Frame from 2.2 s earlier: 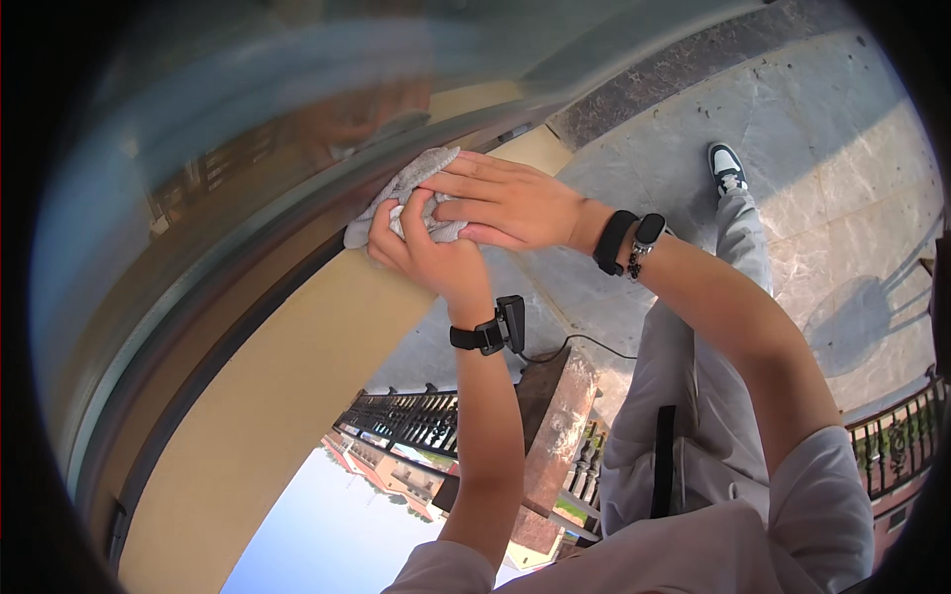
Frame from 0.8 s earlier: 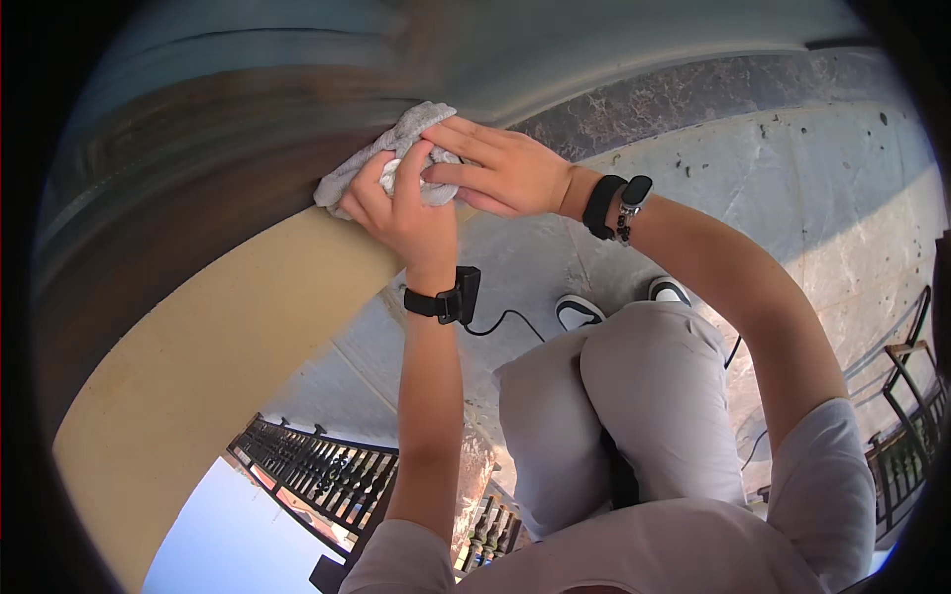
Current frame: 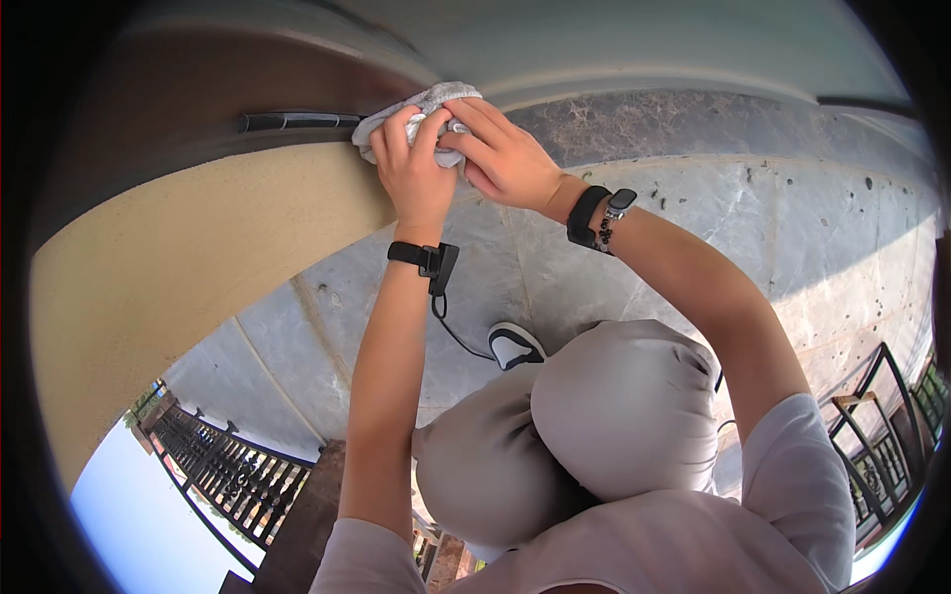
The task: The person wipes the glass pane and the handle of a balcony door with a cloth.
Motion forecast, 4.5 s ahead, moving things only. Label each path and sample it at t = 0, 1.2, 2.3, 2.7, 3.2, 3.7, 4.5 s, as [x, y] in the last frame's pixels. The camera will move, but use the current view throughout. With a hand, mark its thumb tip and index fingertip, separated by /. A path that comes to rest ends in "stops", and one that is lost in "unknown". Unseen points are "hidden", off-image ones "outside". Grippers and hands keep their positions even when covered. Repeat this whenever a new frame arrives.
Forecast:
light grey cleaning cloth: [421, 119] [428, 128] [405, 164] [143, 102] hidden hidden hidden
left hand: [445, 133]/[447, 110] [446, 133]/[448, 114] [425, 178]/[425, 163] [213, 88]/[127, 109] unknown
right hand: [464, 162]/[448, 142] [477, 154]/[445, 136] [461, 197]/[428, 190] [274, 163]/[168, 185] [188, 144]/[91, 187] unknown

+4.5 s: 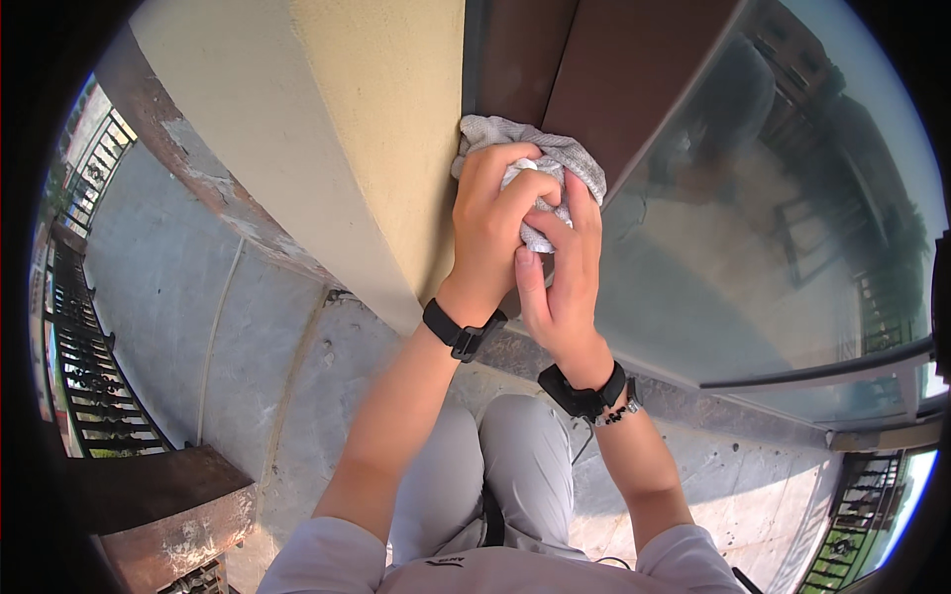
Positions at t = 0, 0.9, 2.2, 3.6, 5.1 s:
light grey cleaning cloth: [532, 169] [491, 299] [489, 307] [497, 311] [513, 305]
left hand: [550, 204]/[549, 195] [496, 316]/[507, 310] [494, 326]/[503, 320] [506, 325]/[495, 311] [508, 326]/[512, 311]
right hand: [521, 243]/[530, 205] [504, 334]/[504, 315] [492, 348]/[498, 322] [499, 331]/[490, 322] [508, 335]/[506, 312]

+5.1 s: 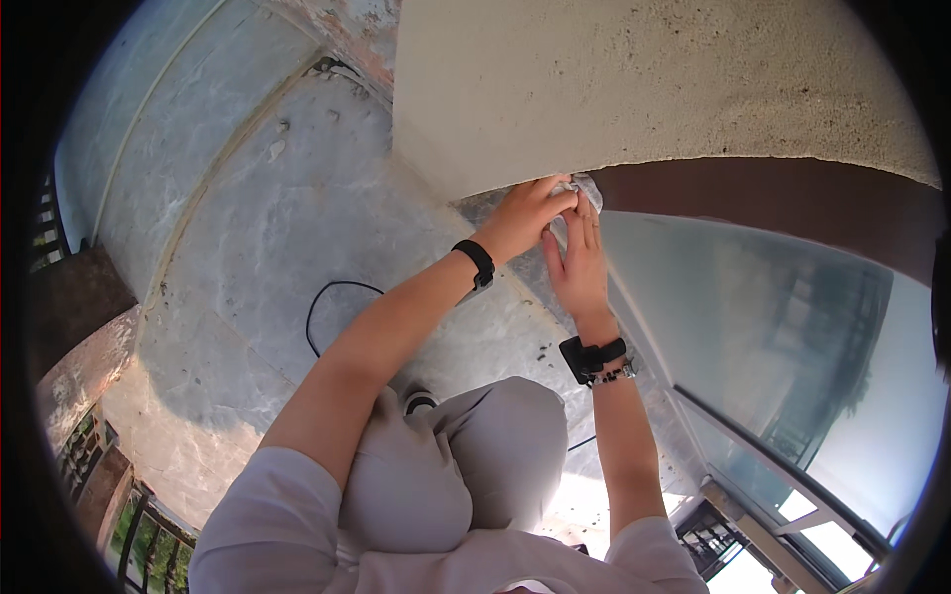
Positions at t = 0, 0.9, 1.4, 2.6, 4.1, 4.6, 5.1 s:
light grey cleaning cloth: [576, 193] [531, 216] [563, 249] [559, 209] [596, 284] [537, 202] [591, 282]
left hand: [549, 212]/[569, 199] [524, 217]/[538, 206] [555, 256]/[571, 249] [553, 213]/[567, 200] [583, 299]/[616, 286] [528, 219]/[552, 195] [571, 290]/[606, 290]
right hand: [548, 227]/[565, 197] [529, 255]/[538, 226] [559, 255]/[549, 239] [554, 206]/[545, 202] [596, 290]/[598, 279] [537, 205]/[541, 193] [598, 287]/[601, 284]

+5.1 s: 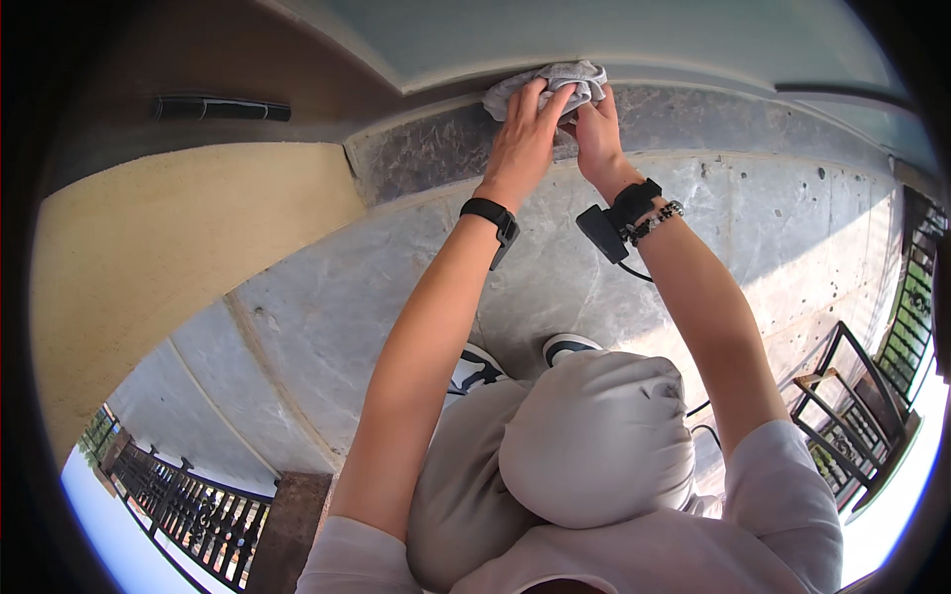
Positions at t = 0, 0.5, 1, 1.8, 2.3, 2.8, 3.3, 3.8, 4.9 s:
light grey cleaning cloth: [556, 91] [436, 106] [557, 79] [546, 98] [548, 108] [556, 62] [423, 92] [327, 96] hidden
left hand: [547, 122]/[571, 80] [447, 132]/[425, 100] [549, 116]/[573, 72] [537, 105]/[561, 85] [544, 123]/[566, 92] [503, 94]/[547, 40] [454, 120]/[403, 75] [407, 140]/[290, 84] unknown
right hand: [570, 84]/[573, 78] [447, 108]/[453, 94] [571, 77]/[578, 71] [544, 86]/[572, 85] [552, 95]/[572, 84] [577, 38]/[578, 31] [432, 78]/[434, 63] [361, 90]/[367, 79] [446, 38]/outside

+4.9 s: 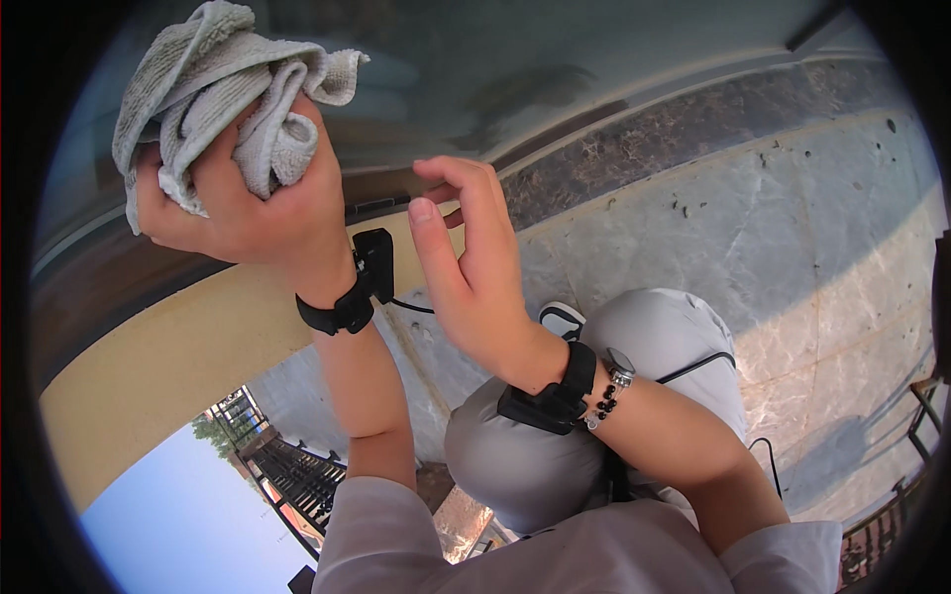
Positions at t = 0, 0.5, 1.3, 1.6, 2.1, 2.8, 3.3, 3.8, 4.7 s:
light grey cleaning cloth: [230, 107] [482, 148] [500, 152] [453, 140] [451, 128] [379, 129] [67, 220] [126, 84] [450, 116]
left hand: [306, 85]/[257, 83] [504, 180]/[515, 166] [518, 165]/[524, 157] [491, 153]/[489, 153] [487, 142]/[480, 140] [415, 137]/[412, 139] unknown
right hand: [419, 204]/[427, 165] [434, 215]/[431, 192] [429, 256]/[423, 230] [437, 231]/[429, 214] [445, 214]/[437, 211] [420, 239]/[445, 267] [388, 283]/[427, 300] [396, 270]/[430, 295] [445, 231]/[471, 270]

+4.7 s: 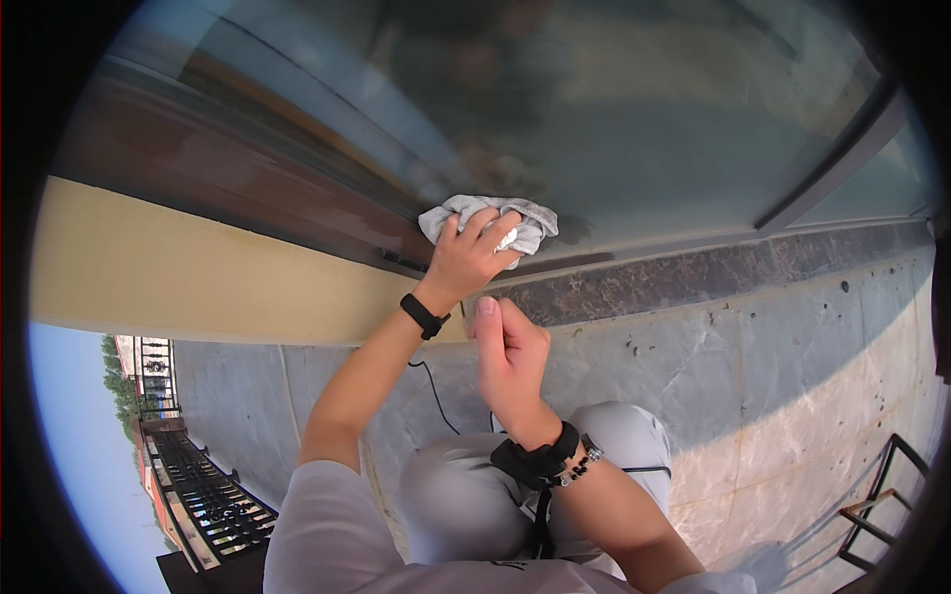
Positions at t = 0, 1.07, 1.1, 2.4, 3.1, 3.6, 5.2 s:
light grey cleaning cloth: [492, 224] [440, 436] [432, 447] hidden hidden hidden hidden
left hand: [511, 244]/[506, 244] [432, 449]/[434, 432] [425, 458]/[427, 441] unknown
right hand: [479, 296]/[483, 329] [529, 385]/[528, 408] [534, 391]/[532, 414] unknown

